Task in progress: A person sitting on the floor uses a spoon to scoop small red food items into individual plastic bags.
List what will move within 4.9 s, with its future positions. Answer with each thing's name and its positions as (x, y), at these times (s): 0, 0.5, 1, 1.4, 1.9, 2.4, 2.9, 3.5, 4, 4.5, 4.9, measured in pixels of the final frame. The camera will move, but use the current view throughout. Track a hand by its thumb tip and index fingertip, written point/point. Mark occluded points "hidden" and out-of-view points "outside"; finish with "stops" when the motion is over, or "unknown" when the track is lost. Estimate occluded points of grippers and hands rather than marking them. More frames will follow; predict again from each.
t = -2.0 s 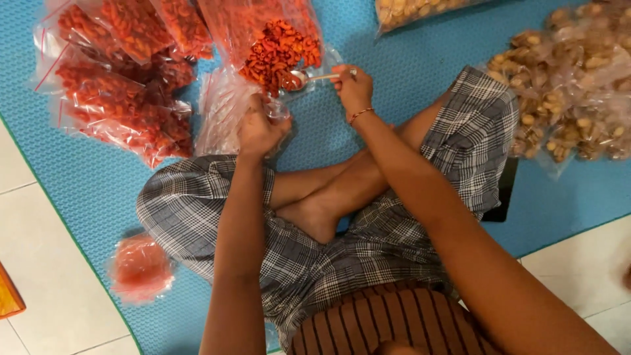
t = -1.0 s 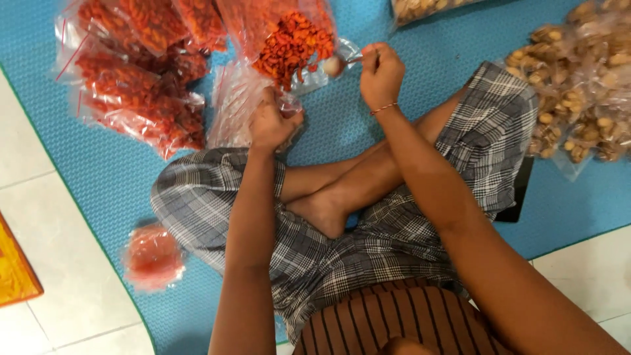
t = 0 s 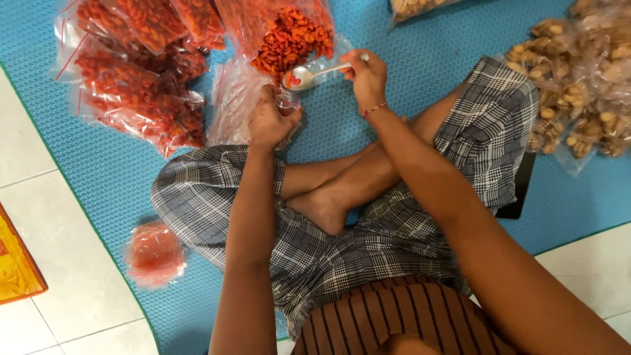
metal spoon: (319, 72) (335, 56) (325, 63) (327, 63) (326, 61) (309, 76) (319, 74) (327, 66) (302, 90) (326, 65) (313, 73)
small clear zip bag: (287, 103) (287, 102) (288, 102) (287, 102) (287, 102) (286, 104) (286, 104) (287, 103) (288, 102) (270, 97) (253, 97)
left hand: (298, 110)/(275, 94) (298, 110)/(277, 93) (298, 110)/(277, 94) (299, 111)/(277, 94) (297, 109)/(276, 94) (297, 110)/(274, 94) (298, 110)/(277, 88) (297, 111)/(278, 93) (303, 110)/(282, 96) (284, 104)/(267, 86) (271, 93)/(247, 80)
right hand: (354, 57)/(347, 56) (365, 51)/(356, 51) (351, 60)/(344, 58) (357, 60)/(349, 58) (360, 58)/(351, 56) (337, 68)/(331, 65) (349, 63)/(341, 65) (362, 57)/(353, 56) (317, 82)/(314, 88) (355, 56)/(347, 56) (342, 67)/(335, 65)

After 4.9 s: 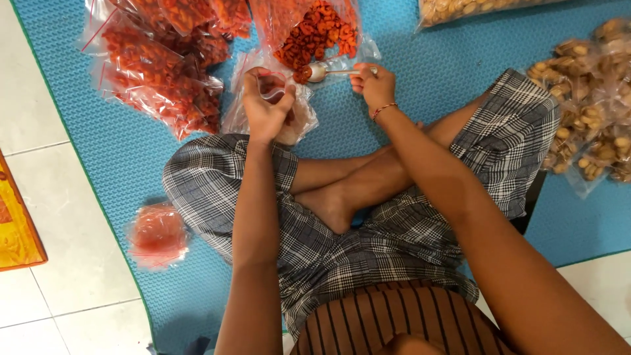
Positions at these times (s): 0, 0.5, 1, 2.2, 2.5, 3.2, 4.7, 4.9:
metal spoon: (333, 72) (338, 64) (341, 61) (332, 63) (305, 81) (341, 59) (345, 63) (333, 71)
small clear zip bag: (273, 91) (288, 91) (280, 86) (284, 87) (290, 90) stops
left hand: (291, 88)/(269, 74) (303, 100)/(285, 80) (297, 90)/(279, 72) (297, 97)/(278, 78) (300, 98)/(281, 77) (301, 95)/(283, 77) (309, 96)/(290, 77) (309, 94)/(288, 76)
right hand: (363, 69)/(356, 66) (376, 55)/(368, 54) (378, 52)/(370, 50) (371, 51)/(363, 53) (342, 73)/(337, 71) (371, 61)/(364, 58) (376, 68)/(371, 63) (360, 88)/(356, 85)

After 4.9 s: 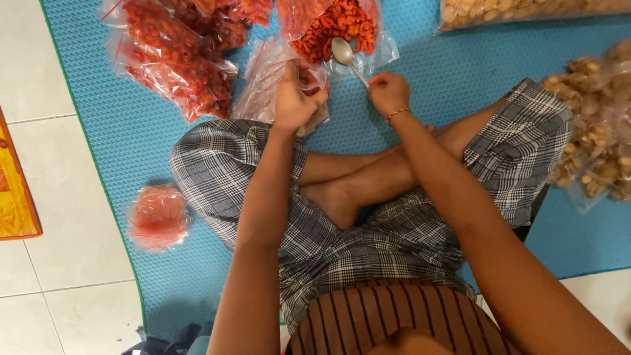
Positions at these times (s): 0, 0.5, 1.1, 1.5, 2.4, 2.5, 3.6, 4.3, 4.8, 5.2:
small clear zip bag: (312, 80) (322, 80) (338, 84) (343, 73) (339, 88) (339, 85) (335, 80) (115, 133) (169, 115) (169, 115)
left hand: (327, 88)/(308, 68) (339, 94)/(317, 61) (349, 105)/(338, 77) (349, 97)/(339, 79) (338, 101)/(339, 75) (349, 96)/(343, 77) (339, 79)/(340, 80) (62, 118)/(64, 111) (135, 102)/(89, 103) (281, 102)/(276, 123)
right hand: (375, 88)/(371, 86) (341, 86)/(342, 88) (356, 72)/(357, 65) (348, 86)/(352, 69) (357, 75)/(354, 57) (354, 75)/(355, 67) (343, 71)/(347, 75) (333, 100)/(336, 90) (325, 110)/(338, 103) (329, 95)/(332, 100)

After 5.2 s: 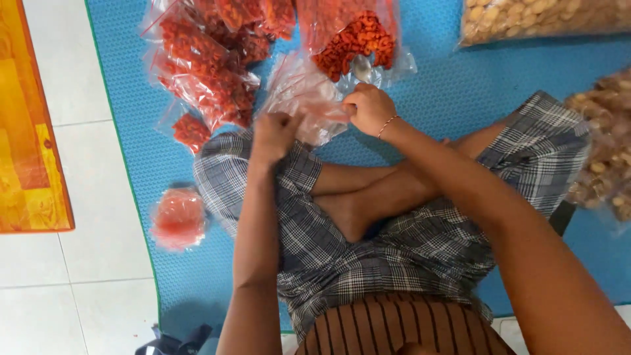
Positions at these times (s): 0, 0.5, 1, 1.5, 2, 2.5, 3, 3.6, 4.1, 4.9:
metal spoon: (366, 77) (366, 77) (366, 77) (366, 77) (366, 77) (366, 77) (366, 77) (375, 82) (386, 69) (376, 72)
small clear zip bag: hidden hidden hidden (292, 118) (354, 122) (349, 119) (349, 110) (332, 99) stops
left hand: (301, 112)/(295, 132) (312, 105)/(311, 98) (291, 99)/(269, 93) (283, 101)/(276, 100) (349, 100)/(351, 102) (350, 101)/(344, 98) (373, 134)/(348, 69) (349, 109)/(326, 84) (345, 113)/(328, 86) (344, 111)/(326, 88)
right hand: (348, 106)/(351, 111) (345, 114)/(355, 104) (362, 90)/(364, 97) (358, 91)/(354, 88) (370, 102)/(367, 97) (364, 109)/(359, 103) (353, 115)/(362, 108) (383, 100)/(395, 98) (403, 78)/(400, 73) (398, 81)/(393, 75)

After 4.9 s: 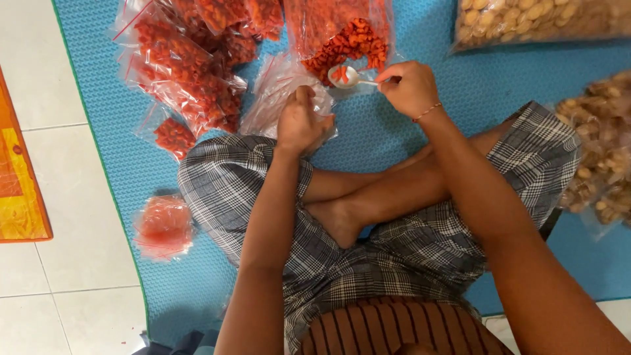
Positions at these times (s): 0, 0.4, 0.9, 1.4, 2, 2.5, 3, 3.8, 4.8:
metal spoon: (362, 81) (339, 99) (354, 88) (358, 83) (369, 67) (351, 56) (389, 67) (373, 75) (344, 101)
right hand: (384, 87)/(379, 81) (359, 102)/(354, 103) (373, 90)/(365, 90) (383, 86)/(375, 83) (390, 90)/(390, 78) (376, 86)/(360, 60) (413, 56)/(413, 54) (399, 71)/(395, 69) (360, 97)/(354, 92)

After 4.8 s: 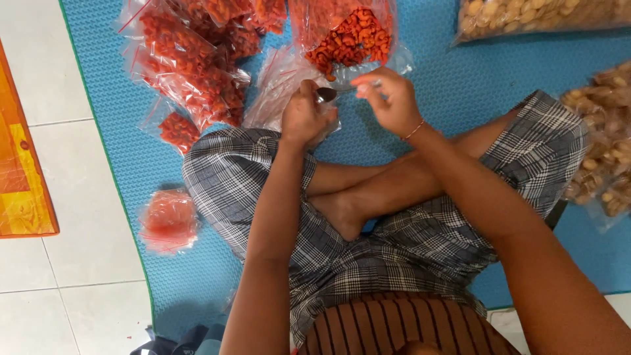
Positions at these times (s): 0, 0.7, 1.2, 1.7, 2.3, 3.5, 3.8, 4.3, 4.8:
metal spoon: (345, 91) (381, 63) (385, 62) (346, 92) (387, 61) (375, 71) (371, 67) (376, 64) (365, 70)
right hand: (362, 89)/(356, 84) (407, 63)/(400, 59) (417, 58)/(411, 55) (362, 92)/(356, 89) (416, 57)/(409, 55) (407, 65)/(398, 63) (399, 65)/(392, 62) (408, 57)/(401, 55) (394, 69)/(388, 60)

